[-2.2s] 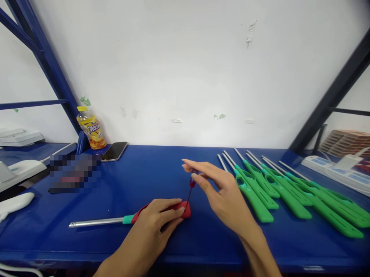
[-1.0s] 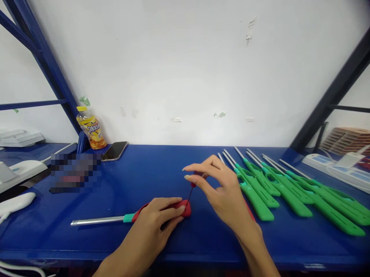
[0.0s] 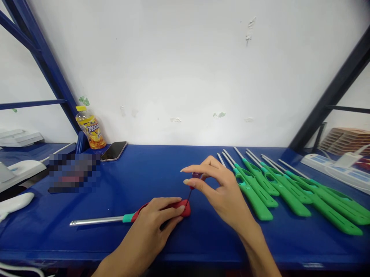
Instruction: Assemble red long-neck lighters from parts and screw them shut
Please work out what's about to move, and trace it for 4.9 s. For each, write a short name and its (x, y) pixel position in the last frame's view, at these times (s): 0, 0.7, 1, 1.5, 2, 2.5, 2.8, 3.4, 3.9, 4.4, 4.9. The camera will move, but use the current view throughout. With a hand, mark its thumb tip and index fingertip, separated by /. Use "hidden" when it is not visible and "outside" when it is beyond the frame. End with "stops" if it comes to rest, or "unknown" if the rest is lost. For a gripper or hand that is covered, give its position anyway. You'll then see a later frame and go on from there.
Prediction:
small red and blue screwdriver: (192, 185) (192, 185) (190, 185) (191, 185) (191, 185) (192, 184) (192, 185) (190, 185) (193, 182) (193, 184) (202, 174)
right hand: (189, 177)/(181, 169) (188, 176)/(179, 167) (188, 178)/(176, 168) (192, 176)/(178, 166) (188, 176)/(177, 171) (193, 174)/(181, 168) (190, 175)/(180, 171) (187, 177)/(181, 176) (188, 172)/(182, 166) (194, 175)/(185, 169) (205, 176)/(205, 176)

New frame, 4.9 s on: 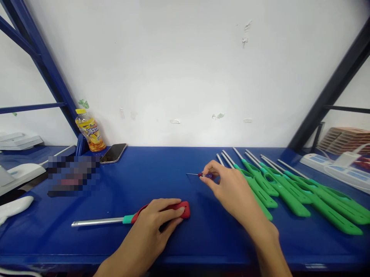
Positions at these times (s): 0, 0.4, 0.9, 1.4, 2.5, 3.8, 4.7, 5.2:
red long-neck lighter: (140, 215) (140, 215) (145, 210) (165, 168) (153, 182) (163, 191) (166, 187) (164, 191)
small red and blue screwdriver: (201, 175) (199, 184) (190, 182) stops
left hand: (182, 215)/(188, 212) (181, 215)/(188, 211) (174, 213)/(180, 223) (146, 193)/(148, 185) (153, 183)/(159, 194) (161, 192)/(170, 189) (163, 191)/(167, 203) (161, 190)/(167, 198)
right hand: (205, 177)/(205, 177) (205, 186)/(203, 187) (181, 190)/(180, 202) (177, 180)/(169, 177) (174, 189)/(172, 201) (160, 206)/(159, 213) (175, 178)/(176, 197) (172, 184)/(173, 197)

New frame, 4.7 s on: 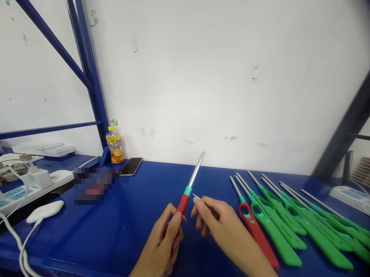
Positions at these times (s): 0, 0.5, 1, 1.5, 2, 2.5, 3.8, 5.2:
red long-neck lighter: (183, 206) (181, 210) (188, 212) (190, 213) (190, 212) (187, 214) (187, 214) (195, 218)
left hand: (181, 210)/(182, 224) (179, 209)/(183, 218) (187, 216)/(190, 224) (191, 218)/(192, 227) (188, 216)/(193, 223) (183, 214)/(192, 219) (188, 214)/(193, 225) (197, 240)/(192, 212)
right hand: (193, 198)/(193, 219) (190, 205)/(189, 218) (192, 204)/(192, 217) (194, 207)/(193, 219) (189, 214)/(188, 220) (183, 234)/(184, 227) (188, 211)/(189, 228) (196, 197)/(200, 220)

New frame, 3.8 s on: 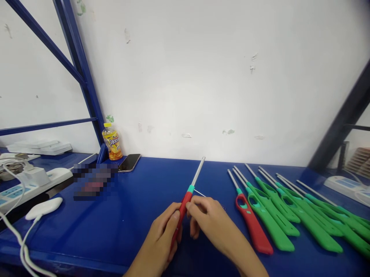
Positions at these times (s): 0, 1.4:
red long-neck lighter: (184, 207) (192, 210)
left hand: (185, 206)/(190, 217) (194, 231)/(190, 205)
right hand: (185, 204)/(186, 220) (193, 190)/(197, 212)

